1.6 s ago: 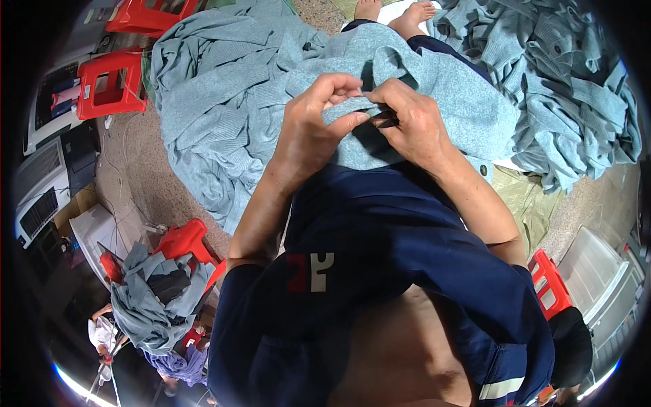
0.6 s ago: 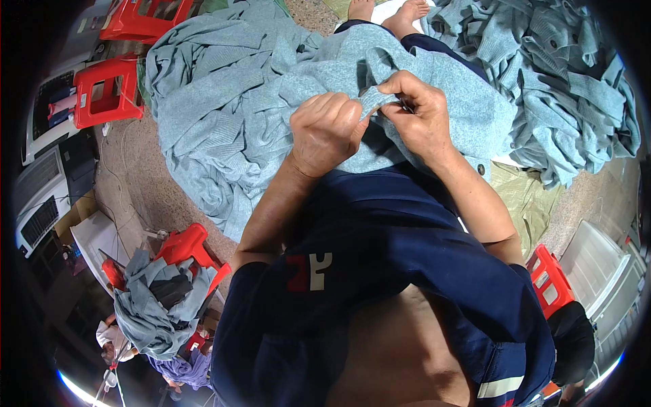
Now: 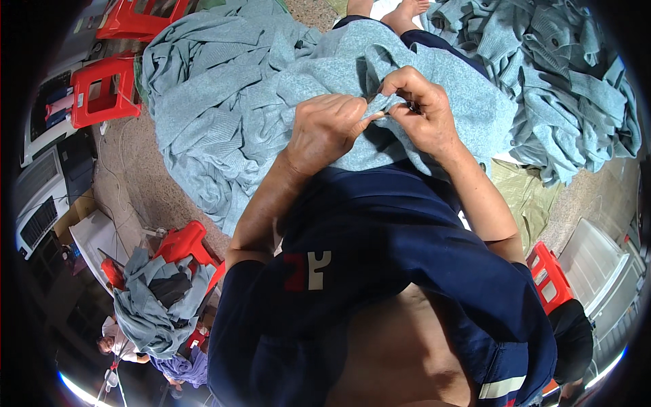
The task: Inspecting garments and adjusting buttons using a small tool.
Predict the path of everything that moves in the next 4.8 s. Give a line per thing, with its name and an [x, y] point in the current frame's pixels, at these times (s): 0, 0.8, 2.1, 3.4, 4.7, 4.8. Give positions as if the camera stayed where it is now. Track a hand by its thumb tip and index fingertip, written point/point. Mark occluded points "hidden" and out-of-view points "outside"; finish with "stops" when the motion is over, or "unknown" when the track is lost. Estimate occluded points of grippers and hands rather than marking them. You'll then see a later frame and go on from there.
light blue buttoned cardigan: [395, 63] [401, 73] [409, 103] [396, 72] stops
small dark thread snips: [413, 107] [414, 119] hidden [411, 124] [419, 131] [420, 128]
left hand: [376, 117]/[354, 116] [371, 113]/[367, 103] [309, 90]/[294, 94] [375, 122]/[363, 101] [380, 130]/[362, 115] [376, 127]/[364, 118]
right hand: [391, 105]/[387, 95] [391, 102]/[388, 96] [518, 82]/[527, 74] [391, 114]/[392, 106] [394, 116]/[400, 111] [394, 117]/[401, 110]

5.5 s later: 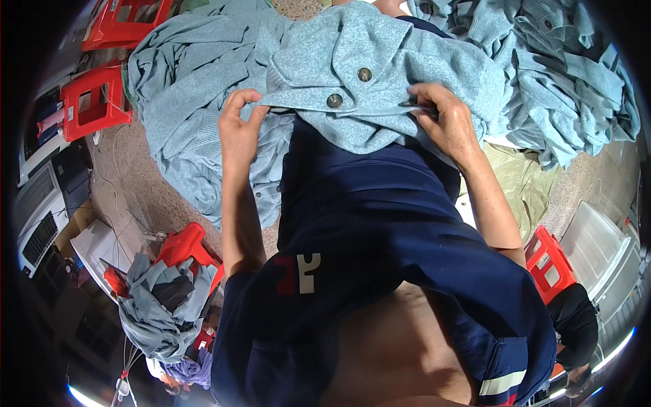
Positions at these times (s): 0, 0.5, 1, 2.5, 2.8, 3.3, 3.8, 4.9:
light blue buttoned cardigan: [381, 76] [387, 102] [380, 77] [386, 74] [390, 79] [404, 85] [392, 88] [411, 83]
small dark thread snips: [430, 111] [418, 129] [396, 161] [415, 104] [410, 116] [446, 152] [407, 144] [414, 170]
left hand: [263, 106]/[259, 100] [314, 89]/[324, 79] [366, 130]/[358, 95] [254, 102]/[252, 94] [222, 112]/[226, 106] [258, 100]/[268, 84] [324, 85]/[330, 75] [361, 89]/[362, 85]
right hand: [415, 113]/[417, 101] [430, 110]/[428, 97] [370, 121]/[374, 113] [398, 113]/[398, 92] [394, 127]/[394, 111] [421, 113]/[425, 102] [411, 134]/[396, 119] [386, 122]/[388, 111]

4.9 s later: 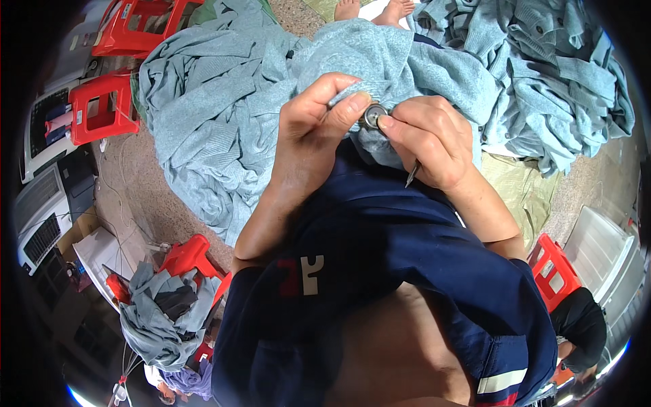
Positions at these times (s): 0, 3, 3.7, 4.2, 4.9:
light blue buttoned cardigan: [392, 73] [561, 49] stops
light blue buttoned cardigan: hidden [233, 138] [247, 115] [211, 157] [92, 204]
left hand: [363, 99]/[364, 95] [268, 148]/[253, 137] [278, 118]/[275, 117] [219, 170]/[229, 161] unknown
right hand: [386, 129]/[387, 118] [587, 75]/[589, 78] [410, 91]/[398, 79] [275, 142]/[250, 135] [207, 125]/[190, 92]

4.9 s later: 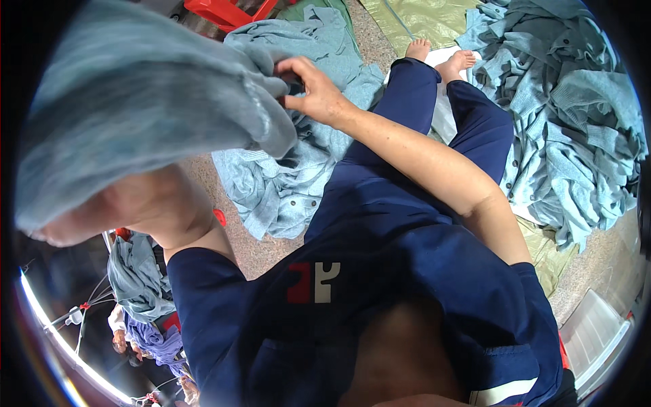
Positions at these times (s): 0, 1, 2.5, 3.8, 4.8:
light blue buttoned cardigan: [163, 107] [341, 105] [449, 116] [496, 164] [415, 114]
right hand: [281, 100]/[276, 68] [588, 135]/[586, 110] [541, 180]/[542, 178] [602, 271]/[608, 247] [512, 95]/[510, 80]

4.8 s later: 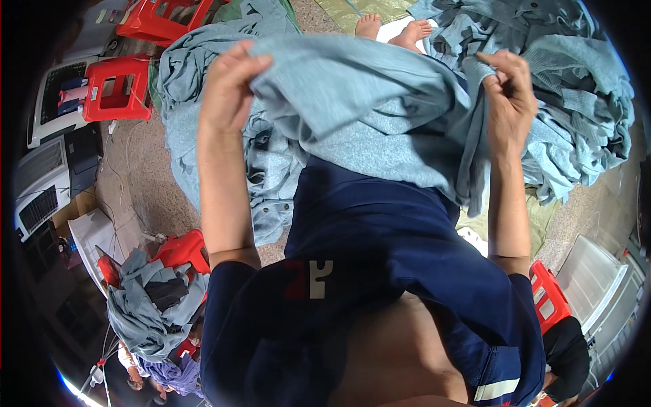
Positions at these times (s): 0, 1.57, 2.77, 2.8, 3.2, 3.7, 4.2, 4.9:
light blue buttoned cardigan: [376, 112] [382, 85] [389, 99] [389, 99] [384, 98] [380, 95] [380, 93] [373, 112]
small dark thread snips: hidden [410, 120] [402, 181] [402, 181] [391, 181] [381, 144] [393, 142] [442, 142]
left hand: [265, 57]/[269, 46] [367, 129]/[355, 116] [370, 129]/[367, 122] [369, 127]/[365, 121] [368, 145]/[368, 126] [361, 142]/[355, 119] [367, 138]/[354, 123] [310, 160]/[305, 154]
right hand: [486, 73]/[483, 58] [383, 121]/[389, 113] [388, 147]/[385, 142] [387, 146]/[384, 141] [378, 149]/[376, 144] [376, 137]/[360, 109] [384, 133]/[381, 121] [436, 143]/[431, 131]

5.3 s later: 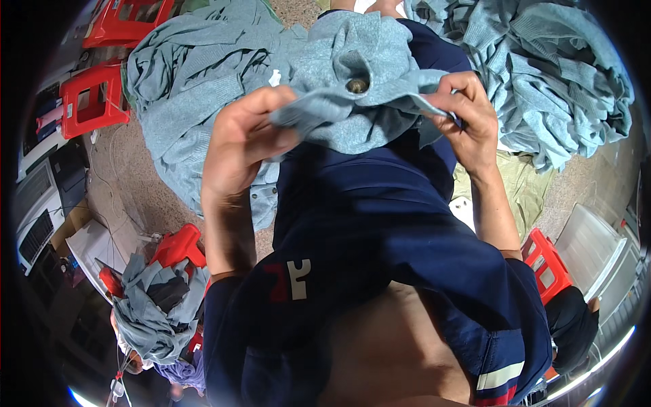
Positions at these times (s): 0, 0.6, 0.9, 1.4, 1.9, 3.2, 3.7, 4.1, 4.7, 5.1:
light blue buttoned cardigan: [356, 86] [357, 64] [339, 61] [336, 65] [340, 86] [331, 71] [371, 62] hidden hidden [578, 37]
small dark thread snips: [458, 121] [412, 157] [405, 121] [398, 108] [408, 107] [389, 125] hidden hidden hidden hidden
left hand: [293, 137]/[292, 126] [383, 136]/[377, 104] [371, 142]/[365, 109] [351, 125]/[333, 119] [276, 129]/[273, 118] [348, 135]/[339, 110] [298, 103]/[297, 100] [288, 76]/[286, 70] [268, 125]/[256, 119] [190, 112]/[167, 102]
right hand: [434, 113]/[423, 100] [388, 126]/[389, 119] [375, 121]/[368, 88] [372, 108]/[376, 100] [395, 109]/[399, 97] [363, 122]/[356, 103] [345, 130]/[331, 110] unknown

